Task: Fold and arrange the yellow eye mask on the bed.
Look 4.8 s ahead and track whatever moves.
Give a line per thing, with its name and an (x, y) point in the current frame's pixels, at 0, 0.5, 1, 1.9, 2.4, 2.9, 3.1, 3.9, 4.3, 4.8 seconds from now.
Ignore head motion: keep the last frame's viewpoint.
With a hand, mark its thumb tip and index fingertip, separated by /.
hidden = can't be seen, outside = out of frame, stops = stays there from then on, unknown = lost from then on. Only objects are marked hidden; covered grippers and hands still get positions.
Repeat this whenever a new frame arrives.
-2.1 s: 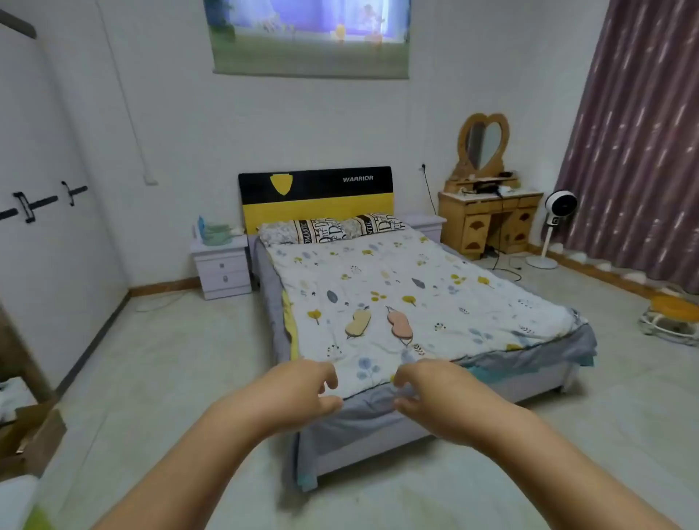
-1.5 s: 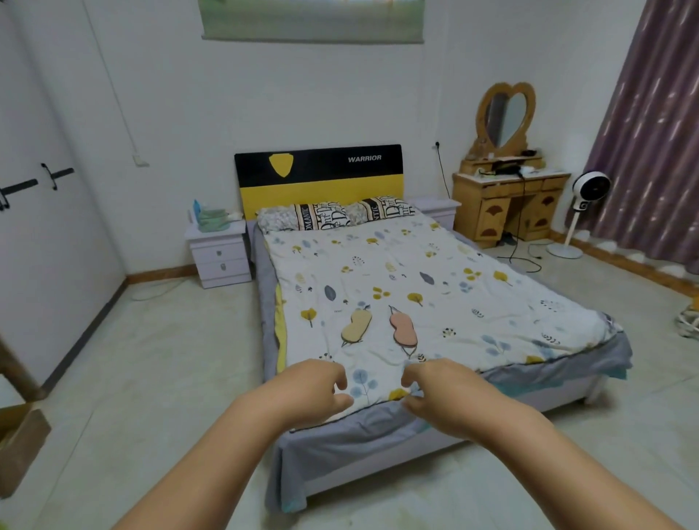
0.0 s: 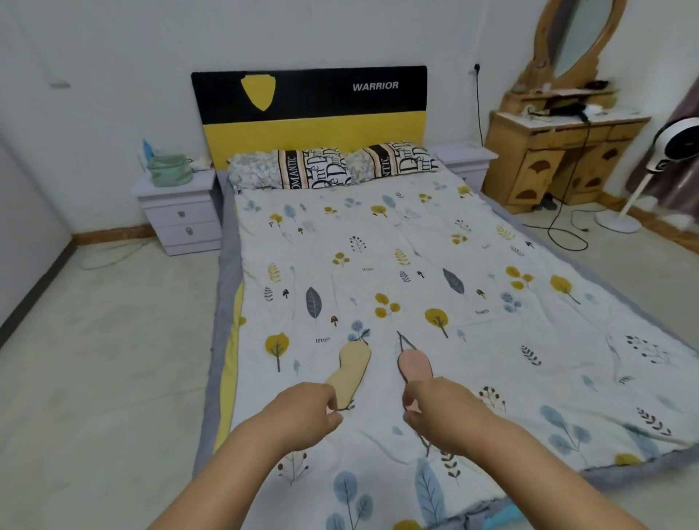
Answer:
yellow eye mask with green back: (349, 374) (349, 374) (349, 374) (346, 378) (347, 381) (330, 375) (326, 378) (336, 378) (338, 377) (323, 366)
left hand: (342, 408)/(337, 401) (331, 372)/(329, 370) (335, 370)/(334, 372) (318, 373)/(315, 364) (312, 383)/(311, 377) (316, 368)/(317, 377) (315, 381)/(314, 376) (337, 384)/(327, 363) (332, 378)/(325, 362) (310, 361)/(307, 363)
right hand: (407, 404)/(410, 401) (379, 359)/(379, 360) (370, 361)/(366, 360) (367, 358)/(365, 345) (368, 373)/(374, 379) (330, 398)/(322, 394) (338, 378)/(334, 370) (341, 377)/(342, 357) (340, 375)/(343, 358) (328, 357)/(333, 355)

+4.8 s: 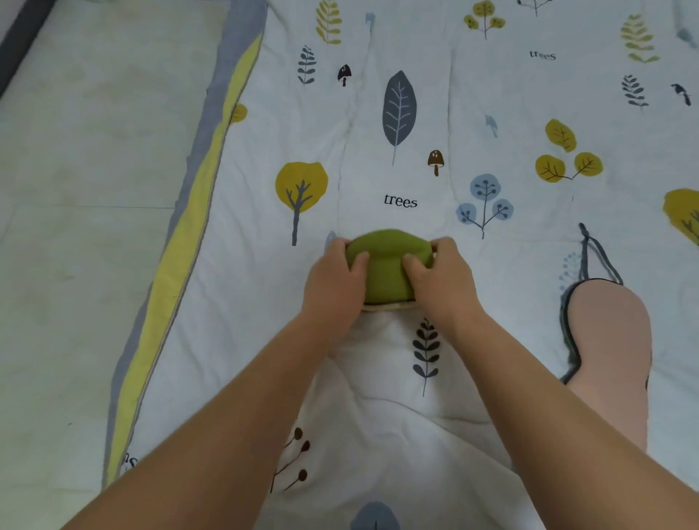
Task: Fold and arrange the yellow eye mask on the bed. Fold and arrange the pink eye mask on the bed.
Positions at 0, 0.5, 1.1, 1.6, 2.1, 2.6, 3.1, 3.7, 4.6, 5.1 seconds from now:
yellow eye mask with green back: (389, 269) (341, 238) (359, 240) stops
pink eye mask with gray back: (609, 363) (609, 363) (609, 363) (609, 363) (599, 381) (585, 358) (529, 338) (480, 326) (492, 325) (478, 325)
left hand: (361, 248)/(354, 246) (318, 223)/(309, 227) (360, 230)/(356, 223) (506, 324)/(507, 317) (599, 328)/(668, 311) (561, 318)/(552, 297) (468, 301)/(459, 280) (456, 301)/(465, 298) (458, 275)/(462, 241) (473, 308)/(478, 267)
right hand: (407, 251)/(417, 249) (359, 221)/(374, 220) (421, 270)/(415, 277) (561, 353)/(546, 345) (612, 402)/(633, 399) (632, 373)/(635, 370) (597, 347)/(610, 347) (520, 316)/(506, 292) (543, 305)/(564, 275) (485, 313)/(511, 278)

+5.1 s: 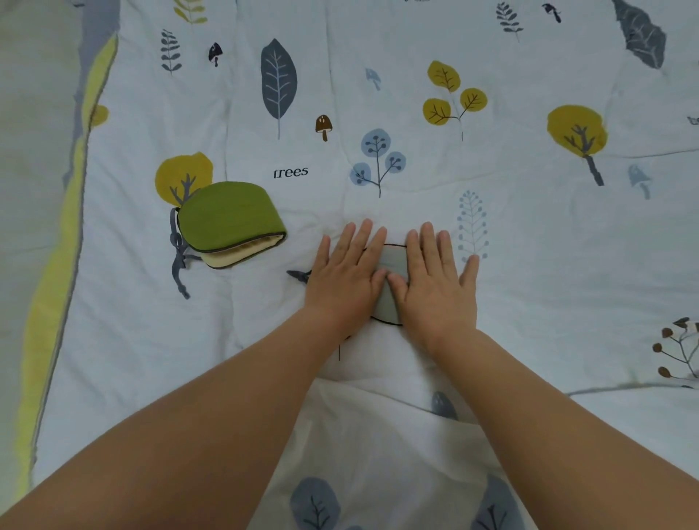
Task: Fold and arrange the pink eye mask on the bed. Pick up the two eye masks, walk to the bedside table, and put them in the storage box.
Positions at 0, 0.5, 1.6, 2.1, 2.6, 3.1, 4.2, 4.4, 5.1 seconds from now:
yellow eye mask with green back: (230, 223) (230, 223) hidden (233, 284) (62, 398) hidden hidden hidden hidden
pink eye mask with gray back: (391, 282) (391, 284) (242, 227) (242, 238) (66, 282) hidden hidden hidden hidden
left hand: (382, 266)/(381, 225) (371, 255)/(356, 259) (202, 207)/(198, 202) (208, 213)/(213, 210) outside/(11, 186) unknown
right hand: (393, 268)/(414, 228) (411, 257)/(426, 258) (248, 203)/(279, 185) (227, 211)/(262, 198) (2, 158)/(103, 172) unknown

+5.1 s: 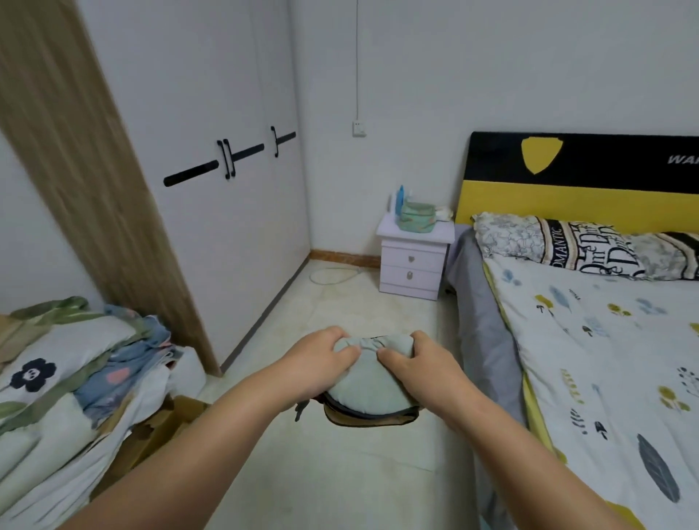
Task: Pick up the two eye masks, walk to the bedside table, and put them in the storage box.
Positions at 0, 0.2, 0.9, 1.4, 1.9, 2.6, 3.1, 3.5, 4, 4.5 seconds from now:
yellow eye mask with green back: (368, 420) (345, 349) (368, 244) (383, 211) (389, 191) (408, 181) (408, 186) hidden hidden hidden
pink eye mask with gray back: (369, 378) (349, 319) (372, 228) (386, 200) (393, 183) (414, 176) (416, 183) (418, 196) (417, 218) (416, 225)
left hand: (359, 339)/(356, 340) (342, 286)/(344, 291) (368, 211)/(369, 217) (383, 184)/(384, 190) (391, 173)/(391, 177) (411, 169)/(414, 171) (415, 178)/(416, 181) (416, 192)/(418, 194) (414, 214)/(413, 216) (413, 221)/(412, 224)
right hand: (379, 343)/(396, 350) (357, 292)/(374, 301) (377, 213)/(386, 218) (391, 187)/(398, 193) (397, 172)/(403, 178) (418, 169)/(422, 171) (419, 178)/(424, 179) (421, 193)/(426, 193) (419, 215)/(422, 217) (418, 221)/(422, 224)

